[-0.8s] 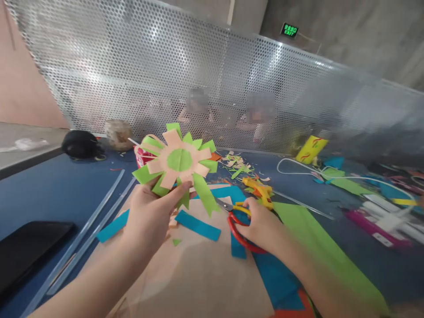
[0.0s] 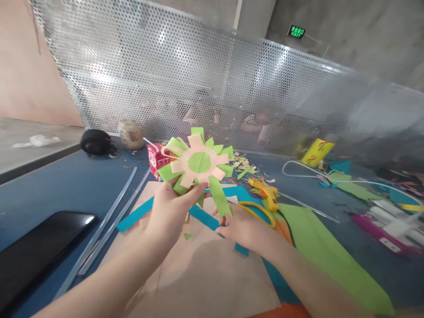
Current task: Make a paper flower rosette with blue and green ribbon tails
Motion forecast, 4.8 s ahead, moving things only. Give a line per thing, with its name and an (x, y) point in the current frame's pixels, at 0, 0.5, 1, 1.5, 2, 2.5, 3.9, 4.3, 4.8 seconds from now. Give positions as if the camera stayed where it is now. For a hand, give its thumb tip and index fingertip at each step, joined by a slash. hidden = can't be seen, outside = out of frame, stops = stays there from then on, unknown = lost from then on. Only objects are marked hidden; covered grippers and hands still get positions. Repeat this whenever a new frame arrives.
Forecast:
green and peach paper rosette: (199, 163) (199, 164) (207, 169) (200, 161) (202, 180) stops
short blue paper strip: (207, 218) (206, 225) (217, 216) (229, 207) (225, 215) (231, 232) (223, 229) (222, 226) (213, 225)
left hand: (212, 181)/(202, 170) (210, 180)/(202, 170) (212, 187)/(207, 178) (207, 182)/(202, 172) (208, 197)/(201, 190) stops

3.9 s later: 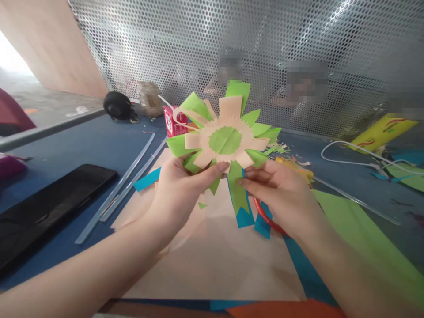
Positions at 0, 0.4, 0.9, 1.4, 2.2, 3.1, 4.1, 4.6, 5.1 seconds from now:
green and peach paper rosette: (225, 141) (223, 141) (225, 144) (225, 143) (205, 133) (185, 125) (195, 127) (220, 140) (223, 142)
short blue paper strip: (244, 203) (243, 200) (231, 196) (232, 198) (239, 195) (260, 146) (246, 166) (243, 183) (241, 189)
left hand: (227, 163)/(219, 153) (226, 163)/(219, 152) (226, 164)/(219, 155) (227, 163)/(220, 153) (217, 153)/(209, 148) (205, 145)/(203, 145) (217, 144)/(215, 140) (231, 161)/(220, 150) (230, 162)/(221, 149)
right hand: (237, 181)/(241, 171) (237, 181)/(240, 173) (236, 184)/(238, 175) (233, 190)/(237, 178) (237, 179)/(236, 176) (272, 151)/(273, 154) (254, 174)/(244, 162) (234, 179)/(235, 185) (234, 181)/(224, 181)

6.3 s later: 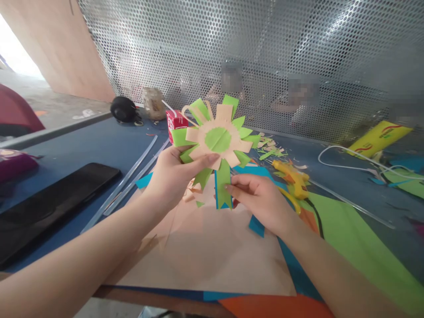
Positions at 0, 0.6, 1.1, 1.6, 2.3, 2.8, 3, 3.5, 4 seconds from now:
left hand: (220, 157)/(214, 148) (217, 153)/(212, 146) (215, 151)/(211, 145) (214, 149)/(210, 143) (214, 148)/(208, 144) (213, 148)/(206, 144) stops
right hand: (225, 187)/(215, 188) (223, 188)/(221, 198) (222, 186)/(222, 200) (222, 186)/(223, 201) (220, 192)/(221, 198) (220, 193)/(219, 197) (220, 192)/(220, 199) (221, 192)/(221, 201) (220, 193)/(221, 202)

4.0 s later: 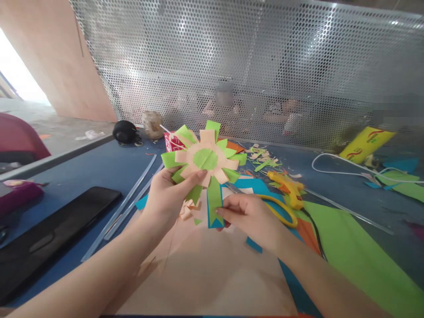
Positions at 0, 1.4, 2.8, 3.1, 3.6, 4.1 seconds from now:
green and peach paper rosette: (205, 160) (192, 155) (216, 205) stops
short blue paper strip: (215, 207) (231, 188) (216, 201) (214, 198) (207, 192) (205, 188)
yellow hot glue gun: (288, 187) (288, 187) (288, 182) (321, 151) (300, 146) (255, 169)
left hand: (205, 172)/(201, 167) (200, 165)/(193, 162) (216, 189)/(213, 204) (214, 186)/(215, 195) (210, 177)/(212, 186) (205, 173)/(205, 186)
right hand: (216, 211)/(218, 220) (236, 194)/(239, 204) (288, 190)/(292, 189) (310, 158)/(312, 165) (283, 160)/(281, 155) (243, 184)/(243, 182)

